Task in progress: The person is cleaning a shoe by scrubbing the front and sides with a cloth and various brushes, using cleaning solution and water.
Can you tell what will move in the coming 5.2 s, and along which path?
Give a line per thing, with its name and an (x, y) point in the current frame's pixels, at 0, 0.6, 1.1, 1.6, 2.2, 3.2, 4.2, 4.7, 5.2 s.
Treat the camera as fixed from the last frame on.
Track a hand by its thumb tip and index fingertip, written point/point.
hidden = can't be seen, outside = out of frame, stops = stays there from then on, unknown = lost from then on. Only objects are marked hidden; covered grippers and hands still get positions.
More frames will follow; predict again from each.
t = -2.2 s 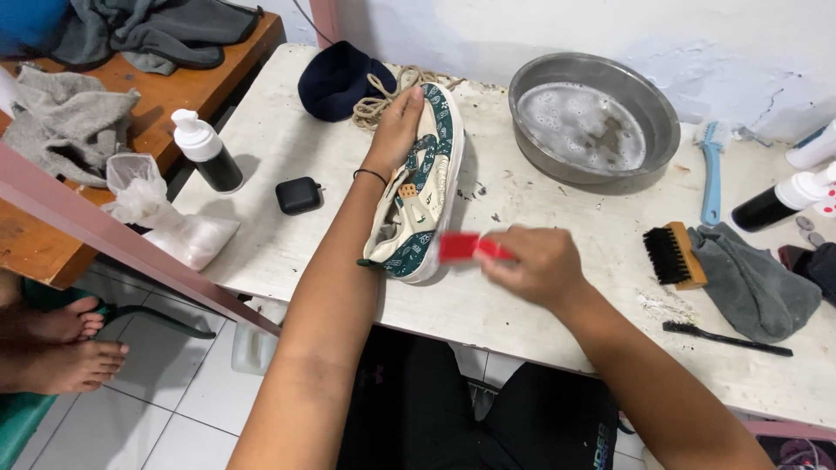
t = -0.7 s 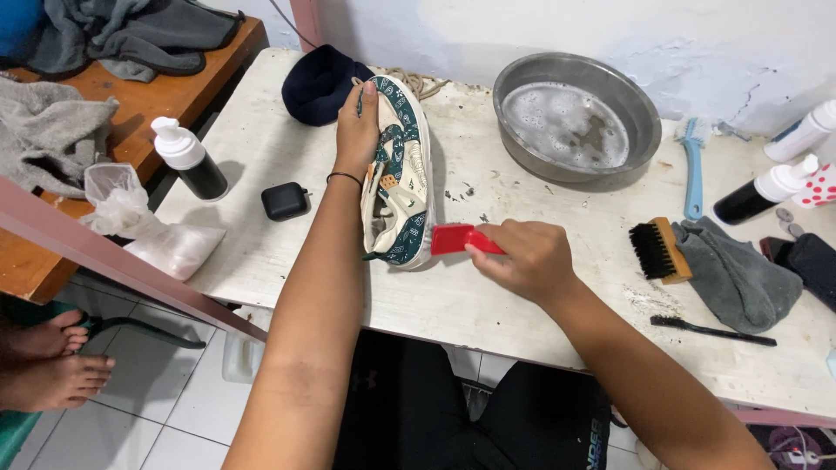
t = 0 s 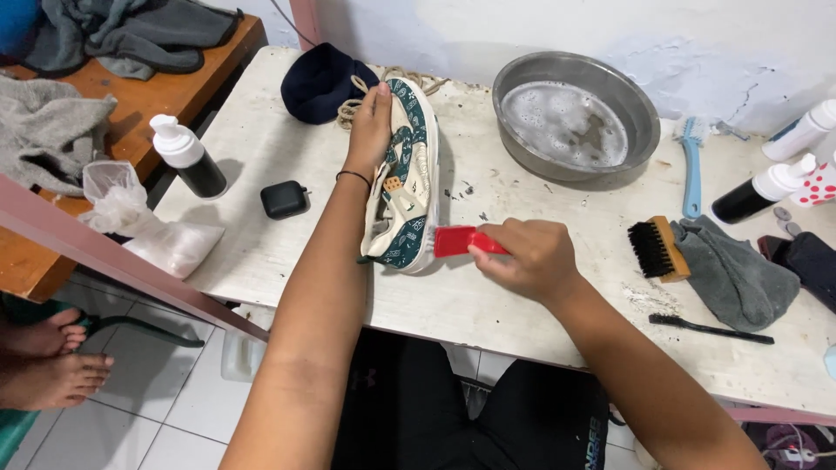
cream and green sneaker: (405, 178) (407, 180) (406, 197) (416, 208) (426, 223) (450, 247) stops
red brush with black grip: (477, 240) (469, 257) (468, 258) (488, 233) (518, 201) (566, 189) (566, 187) (570, 183) (571, 182)
left hand: (383, 83)/(401, 95) (395, 83)/(392, 87) (415, 90)/(419, 91) (435, 109)/(441, 110) (453, 127)/(464, 138) (501, 152)/(513, 158) (506, 157)/(516, 161) (512, 154)/(528, 159) (514, 156)/(535, 162)
right hand: (474, 245)/(481, 239) (470, 266)/(474, 256) (468, 267)/(472, 256) (484, 241)/(490, 235) (511, 207)/(515, 204) (560, 197)/(556, 192) (559, 193)/(570, 183) (563, 186)/(569, 176) (562, 182)/(568, 171)

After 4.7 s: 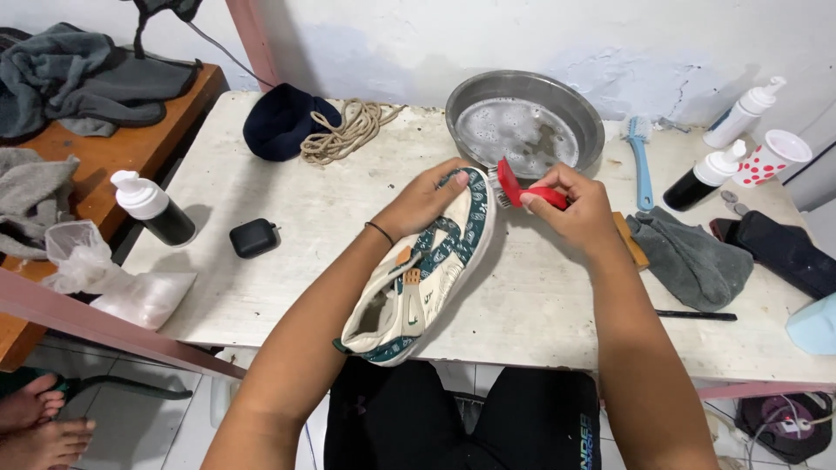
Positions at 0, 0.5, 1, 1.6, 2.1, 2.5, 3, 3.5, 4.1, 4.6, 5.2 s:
cream and green sneaker: (426, 270) (425, 274) (428, 270) (423, 265) (420, 259) (405, 243) (403, 244) (403, 247) (419, 272) (433, 277) (431, 275)
red brush with black grip: (530, 195) (531, 194) (529, 195) (523, 197) (553, 182) (566, 180) (581, 171) (543, 178) (530, 196) (537, 201) (537, 197)
left hand: (470, 174)/(487, 177) (472, 176)/(494, 179) (469, 175)/(487, 177) (467, 182)/(477, 179) (444, 167)/(454, 171) (412, 144)/(430, 147) (408, 147)/(426, 149) (412, 147)/(433, 148) (463, 175)/(484, 177) (475, 190)/(485, 192) (480, 188)/(489, 189)
right hand: (524, 198)/(528, 188) (522, 194)/(527, 184) (521, 199)/(524, 189) (520, 205)/(522, 194) (630, 161)/(547, 153) (617, 155)/(561, 129) (625, 147)/(562, 182) (538, 172)/(536, 187) (523, 198)/(525, 203) (533, 205)/(538, 206) (532, 203)/(536, 207)

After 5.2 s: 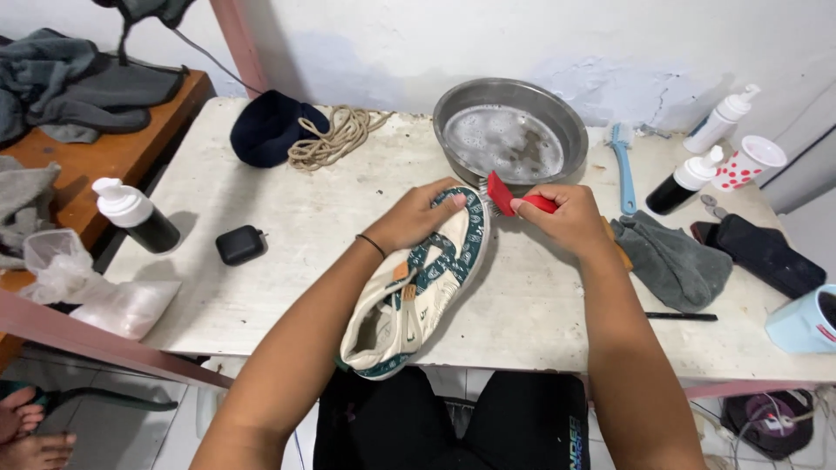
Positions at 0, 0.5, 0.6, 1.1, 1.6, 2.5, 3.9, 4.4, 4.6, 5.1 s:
cream and green sneaker: (419, 281) (421, 286) (416, 279) (407, 266) (396, 254) (385, 232) (373, 216) (361, 208) stops
red brush with black grip: (522, 202) (522, 205) (521, 210) (510, 201) (488, 208) (463, 220) (437, 266) (427, 264) (420, 280) (425, 269)
left hand: (467, 194)/(476, 195) (473, 205)/(482, 204) (456, 192)/(465, 195) (437, 165)/(454, 177) (410, 166)/(422, 181) (381, 143)/(398, 144) (359, 124)/(367, 121) (332, 122)/(337, 116) (333, 122)/(341, 115) (323, 120)/(346, 120)
right hand: (518, 208)/(522, 212) (518, 209)/(521, 215) (519, 216)/(519, 222) (505, 208)/(508, 209) (487, 214)/(495, 220) (461, 220)/(474, 225) (437, 272)/(449, 269) (419, 275)/(431, 275) (418, 283)/(429, 282) (421, 276)/(434, 272)

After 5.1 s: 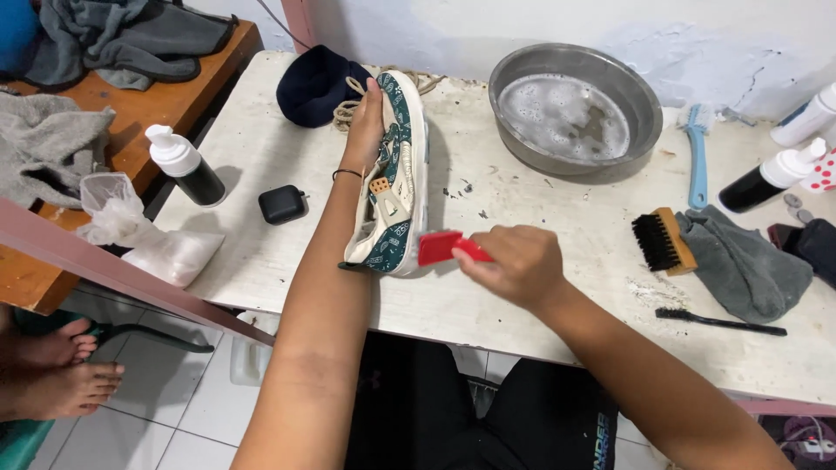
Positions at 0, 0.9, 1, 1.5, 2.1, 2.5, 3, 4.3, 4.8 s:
cream and green sneaker: (393, 179) (396, 183) (399, 186) (409, 196) (431, 218) (443, 234) (449, 242) (416, 210) (432, 223)
red brush with black grip: (461, 245) (463, 243) (474, 230) (485, 221) (532, 195) (557, 186) (566, 186) (599, 233) (596, 236)
dark gray cloth: (745, 264) (745, 264) (745, 264) (745, 264) (745, 264) (745, 264) (745, 264) (745, 264) (731, 246)
left hand: (370, 78)/(392, 81) (380, 81)/(405, 90) (389, 86)/(397, 88) (413, 90)/(418, 91) (459, 126)/(471, 137) (484, 141)/(493, 160) (505, 148)/(511, 163) (432, 114)/(446, 134) (454, 123)/(468, 153)
right hand: (457, 252)/(471, 249) (462, 245)/(468, 243) (468, 239)/(482, 232) (479, 227)/(491, 227) (525, 210)/(536, 214) (551, 194)/(553, 196) (558, 192)/(563, 206) (580, 245)/(595, 227) (716, 264)/(736, 249)

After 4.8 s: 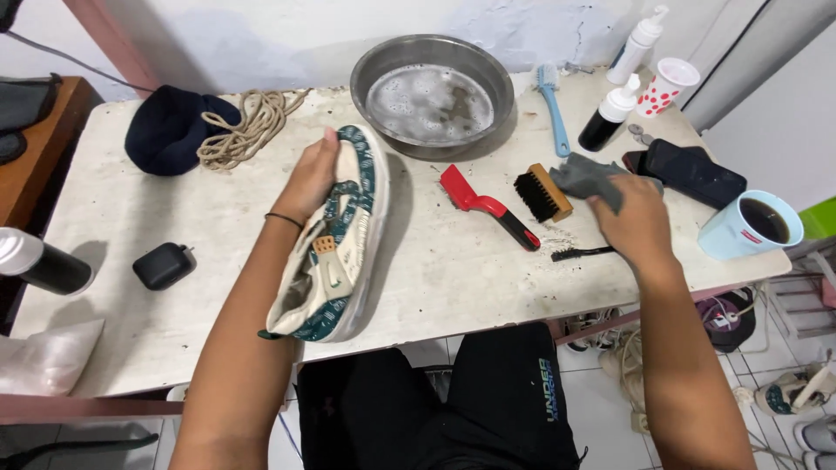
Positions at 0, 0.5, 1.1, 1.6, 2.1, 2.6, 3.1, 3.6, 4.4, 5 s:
cream and green sneaker: (338, 236) (346, 249) (351, 248) (338, 256) (306, 219) (301, 215) (283, 206) (241, 207) (255, 205) (250, 180)
dark gray cloth: (596, 180) (429, 114) (362, 125) (342, 181) (314, 234) (297, 261) (308, 305) (420, 255) (408, 291) (218, 272)
left hand: (326, 135)/(353, 160) (347, 144)/(372, 145) (349, 145)/(356, 134) (334, 133)/(352, 122) (268, 126)/(294, 115) (257, 126)/(285, 119) (216, 119)/(246, 106) (156, 136)/(208, 124) (173, 137)/(226, 129) (196, 138)/(246, 146)
right hand: (591, 198)/(602, 180) (448, 109)/(467, 90) (391, 132)/(389, 112) (373, 189)/(351, 164) (332, 256)/(315, 226) (296, 278)/(311, 200) (317, 342)/(295, 295) (442, 218)/(435, 193) (432, 311)/(415, 283) (239, 292)/(225, 256)

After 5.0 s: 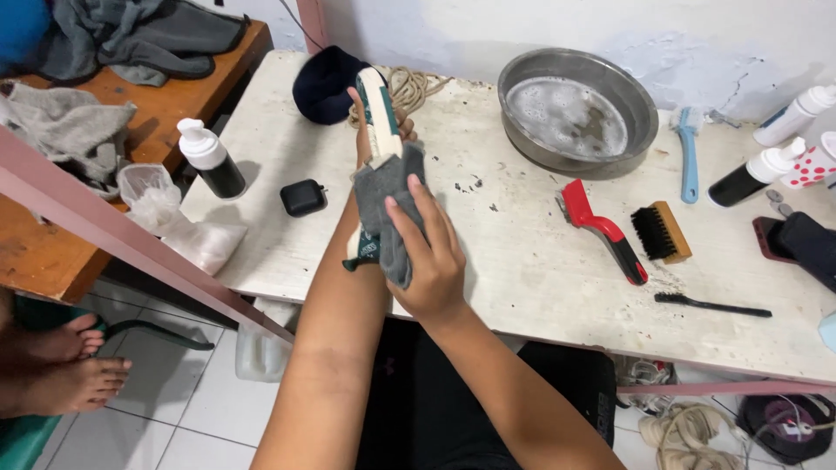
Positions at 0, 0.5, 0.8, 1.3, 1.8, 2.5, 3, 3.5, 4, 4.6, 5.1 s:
cream and green sneaker: (380, 144) (372, 171) (388, 147) (380, 165) (403, 171) (424, 200) (434, 206) (401, 169) (388, 167) (392, 169) (403, 172)
dark gray cloth: (387, 209) (425, 190) (395, 214) (404, 241) (421, 213) (464, 124) (472, 78) (431, 242) (642, 273) (732, 231) (732, 231)
left hand: (349, 95)/(387, 112) (336, 92)/(378, 91) (373, 99)/(409, 105) (339, 89)/(387, 89) (394, 83)/(424, 120) (423, 93)/(436, 92) (440, 104)/(459, 114) (373, 69)/(411, 100) (351, 85)/(395, 92) (360, 82)/(394, 110) (369, 78)/(406, 109)
right hand: (387, 233)/(385, 198) (425, 242)/(429, 200) (398, 236)/(385, 206) (399, 272)/(400, 234) (420, 245)/(418, 190) (462, 162)/(458, 120) (454, 85)/(464, 91) (432, 271)/(418, 233) (690, 279)/(669, 241) (723, 265)/(747, 204) (542, 331)/(520, 283)

